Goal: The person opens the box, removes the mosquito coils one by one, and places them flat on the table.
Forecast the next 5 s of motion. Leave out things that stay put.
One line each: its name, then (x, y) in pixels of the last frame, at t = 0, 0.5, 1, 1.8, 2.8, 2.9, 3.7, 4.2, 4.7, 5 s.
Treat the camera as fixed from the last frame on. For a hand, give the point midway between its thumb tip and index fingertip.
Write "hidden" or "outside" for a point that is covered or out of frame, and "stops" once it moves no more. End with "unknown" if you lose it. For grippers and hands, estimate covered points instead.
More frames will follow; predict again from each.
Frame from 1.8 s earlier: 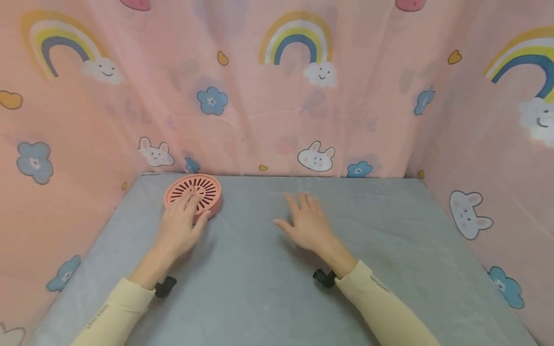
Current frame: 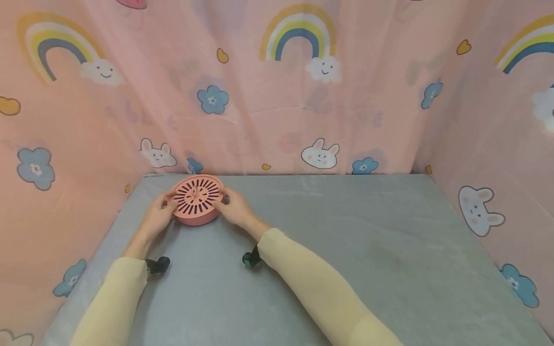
round pink box base: (197, 209) (199, 209) (217, 204) (259, 199) (294, 211) stops
round pink slotted lid: (197, 196) (199, 197) (216, 191) (258, 185) (293, 199) stops
left hand: (185, 195) (187, 196) (203, 191) (244, 185) (282, 199) stops
right hand: (226, 194) (227, 195) (244, 190) (287, 186) (322, 199) (322, 201) (328, 195) (307, 194) (299, 192) (302, 190)

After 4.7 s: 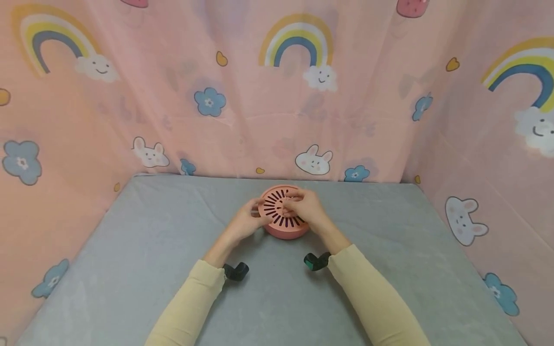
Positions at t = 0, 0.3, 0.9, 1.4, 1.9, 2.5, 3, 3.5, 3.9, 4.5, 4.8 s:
round pink slotted lid: (285, 208) (287, 206) (313, 200) (338, 193) (334, 198) stops
right hand: (292, 196) (295, 195) (321, 189) (346, 181) (344, 187) (345, 191) (332, 186) (310, 188) (294, 193) (290, 199) (291, 198)

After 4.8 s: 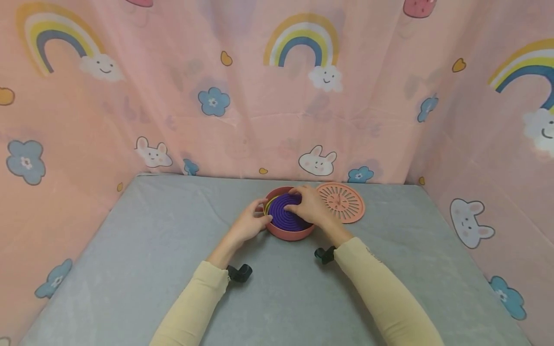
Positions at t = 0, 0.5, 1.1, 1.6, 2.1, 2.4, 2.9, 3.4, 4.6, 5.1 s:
purple mosquito coil: (289, 211) (293, 210) (296, 204) (318, 200) (357, 201) (381, 205) (389, 212) (386, 217) stops
right hand: (295, 199) (306, 195) (312, 188) (334, 186) (375, 186) (399, 194) (408, 204) (413, 210) (359, 186) (327, 187)

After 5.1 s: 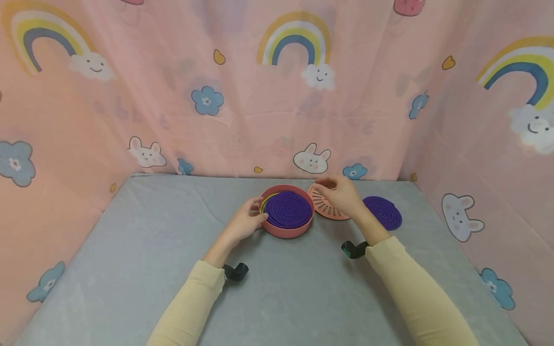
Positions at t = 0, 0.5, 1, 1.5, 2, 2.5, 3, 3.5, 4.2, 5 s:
purple mosquito coil: (288, 210) (288, 210) (286, 210) (286, 211) (285, 211) (287, 209) (288, 209) (298, 204) (332, 210) (391, 226)
right hand: (322, 184) (301, 189) (289, 191) (286, 192) (287, 197) (292, 191) (297, 195) (313, 191) (350, 198) (410, 216)

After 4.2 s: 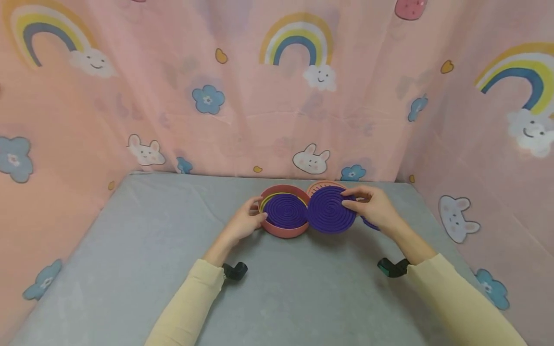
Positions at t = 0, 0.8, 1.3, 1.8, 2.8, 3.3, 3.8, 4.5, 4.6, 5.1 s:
purple mosquito coil: (332, 210) (389, 226) (416, 236) (417, 238) (419, 244) stops
right hand: (349, 198) (408, 217) (432, 227) unknown

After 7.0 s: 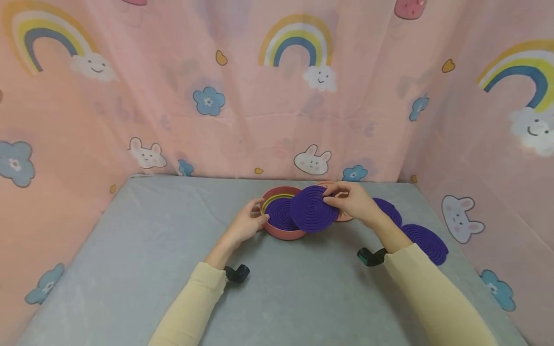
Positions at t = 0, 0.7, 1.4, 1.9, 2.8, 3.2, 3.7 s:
purple mosquito coil: (314, 209) (353, 222) (368, 244) stops
right hand: (332, 198) (370, 213) (387, 235) (396, 232) (341, 205) (322, 205) (317, 207)

